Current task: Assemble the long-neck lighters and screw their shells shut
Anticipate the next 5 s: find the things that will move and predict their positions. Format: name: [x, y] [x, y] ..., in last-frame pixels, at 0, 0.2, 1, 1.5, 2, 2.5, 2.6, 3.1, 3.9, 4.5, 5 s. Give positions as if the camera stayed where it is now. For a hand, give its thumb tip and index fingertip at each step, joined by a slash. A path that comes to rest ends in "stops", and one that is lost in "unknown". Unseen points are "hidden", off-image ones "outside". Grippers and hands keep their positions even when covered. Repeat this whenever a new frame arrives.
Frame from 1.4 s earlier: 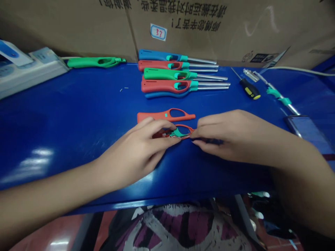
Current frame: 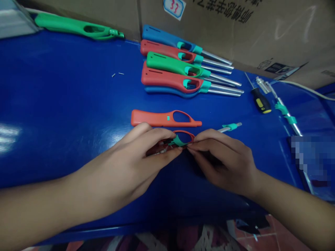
left hand: [165, 161]/[187, 152] [166, 161]/[186, 153] [159, 160]/[186, 153] [160, 160]/[182, 152] [167, 158]/[182, 153] [167, 158]/[181, 153] [168, 158]/[181, 153] [170, 159]/[182, 154] [164, 160]/[183, 152] [166, 159]/[184, 152] [161, 159]/[186, 151]
right hand: [195, 152]/[189, 151] [195, 153]/[188, 152] [194, 153]/[188, 153] [193, 153]/[188, 153] [192, 153]/[190, 152] [192, 153]/[190, 151] [193, 153]/[190, 151] [193, 154]/[190, 152] [192, 154]/[190, 153] [192, 154]/[191, 154] [199, 147]/[196, 150]

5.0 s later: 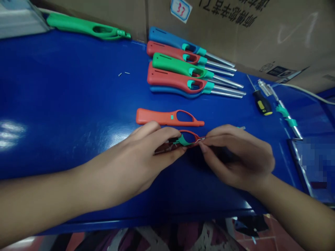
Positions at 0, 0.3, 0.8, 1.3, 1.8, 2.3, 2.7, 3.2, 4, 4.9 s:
left hand: [165, 157]/[189, 149] [165, 158]/[189, 151] [170, 158]/[188, 153] [172, 158]/[186, 152] [172, 157]/[186, 152] [172, 157]/[183, 151] [169, 158]/[182, 152] [171, 158]/[184, 151] [172, 159]/[185, 153] [172, 158]/[185, 153]
right hand: [202, 146]/[199, 148] [205, 142]/[200, 141] [203, 146]/[196, 148] [206, 147]/[200, 147] [208, 149]/[194, 146] [202, 159]/[187, 153] [199, 158]/[188, 155] [199, 158]/[189, 155] [196, 161]/[188, 154] [195, 159]/[188, 157]

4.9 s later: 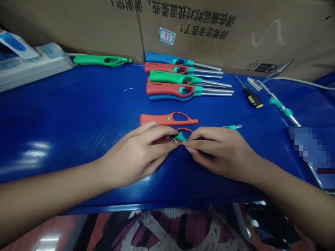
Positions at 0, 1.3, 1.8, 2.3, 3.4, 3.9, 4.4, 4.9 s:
left hand: [170, 150]/[181, 146] [171, 150]/[182, 145] [170, 150]/[183, 145] [171, 150]/[183, 144] [162, 147]/[163, 144] [163, 147]/[163, 144] [165, 144]/[166, 138] [161, 135]/[167, 122]
right hand: [190, 149]/[185, 149] [197, 148]/[194, 150] [196, 147]/[193, 152] [197, 147]/[196, 151] [199, 137]/[194, 132] [204, 140]/[199, 142] [202, 123]/[193, 119] [198, 126]/[196, 123]

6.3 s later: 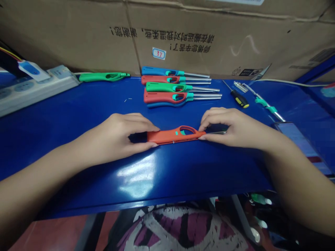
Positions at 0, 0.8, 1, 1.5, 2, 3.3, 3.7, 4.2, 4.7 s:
left hand: [156, 145]/[162, 135] [159, 147]/[163, 137] [158, 147]/[163, 137] [159, 147]/[162, 138] [159, 146]/[162, 137] [161, 145]/[160, 137] [163, 143]/[161, 136] [163, 140]/[162, 138] [167, 143]/[168, 130]
right hand: [203, 138]/[202, 135] [203, 137]/[203, 136] [203, 137]/[203, 136] [202, 138]/[203, 137] [202, 138]/[203, 137] [196, 138]/[200, 134] [197, 136]/[200, 134] [191, 139]/[192, 134] [180, 128]/[192, 140]

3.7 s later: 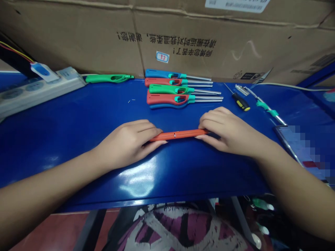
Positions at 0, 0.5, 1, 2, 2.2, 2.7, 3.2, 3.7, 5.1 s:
red long-neck lighter body: [178, 136] [178, 136] [176, 137] [175, 135] [173, 131] [168, 123] [165, 135] [164, 134] [174, 133]
red lighter shell half: [175, 133] [175, 134] [172, 135] [172, 134] [170, 130] [164, 123] [160, 134] [159, 133] [171, 132]
black and yellow screwdriver: [240, 101] [240, 101] [240, 101] [240, 101] [240, 101] [240, 101] [240, 101] [240, 101] [169, 111]
left hand: [164, 143]/[162, 137] [165, 141]/[163, 139] [168, 144]/[170, 131] [164, 144]/[164, 137] [160, 139]/[161, 129] [159, 135]/[159, 125] [168, 145]/[153, 150] [169, 143]/[157, 150] [164, 143]/[167, 129]
right hand: [198, 138]/[201, 135] [192, 140]/[193, 135] [181, 129]/[193, 141] [187, 135]/[184, 133] [186, 132]/[183, 127] [198, 123]/[194, 120] [192, 134]/[185, 131] [187, 135]/[183, 134] [173, 109]/[164, 105]

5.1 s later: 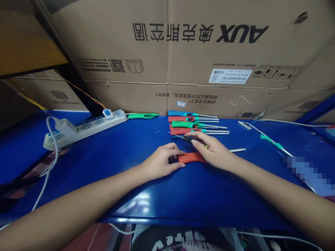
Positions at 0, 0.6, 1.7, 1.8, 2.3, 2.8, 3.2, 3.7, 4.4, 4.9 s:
red long-neck lighter body: [195, 158] [193, 159] [206, 167] [207, 168] [207, 166] [207, 166] [207, 166] [207, 166] [207, 166] [204, 166]
red lighter shell half: [192, 157] [190, 158] [203, 166] [204, 167] [204, 166] stops
black and yellow screwdriver: [192, 141] [183, 136] [220, 131] [222, 129] [212, 138] [211, 140] [216, 141] [204, 146] [217, 135] [211, 137]
small silver screw: [160, 130] [160, 130] [193, 146] [193, 141] [184, 158] [183, 160] [191, 175] [191, 170] [191, 163] [191, 165]
left hand: [185, 166]/[188, 155] [185, 166]/[188, 155] [191, 174]/[194, 161] [192, 177]/[195, 162] [189, 164]/[190, 155] [188, 162]/[189, 163] [195, 179]/[194, 182] [197, 192]/[194, 193] [185, 153]/[183, 157] [190, 169]/[192, 158]
right hand: [193, 139]/[186, 136] [179, 135]/[174, 135] [223, 117]/[221, 126] [227, 115]/[224, 124] [212, 126]/[209, 133] [208, 130]/[207, 136] [209, 133]/[211, 139] [189, 162]/[183, 133] [202, 136]/[209, 118] [196, 142]/[203, 122]

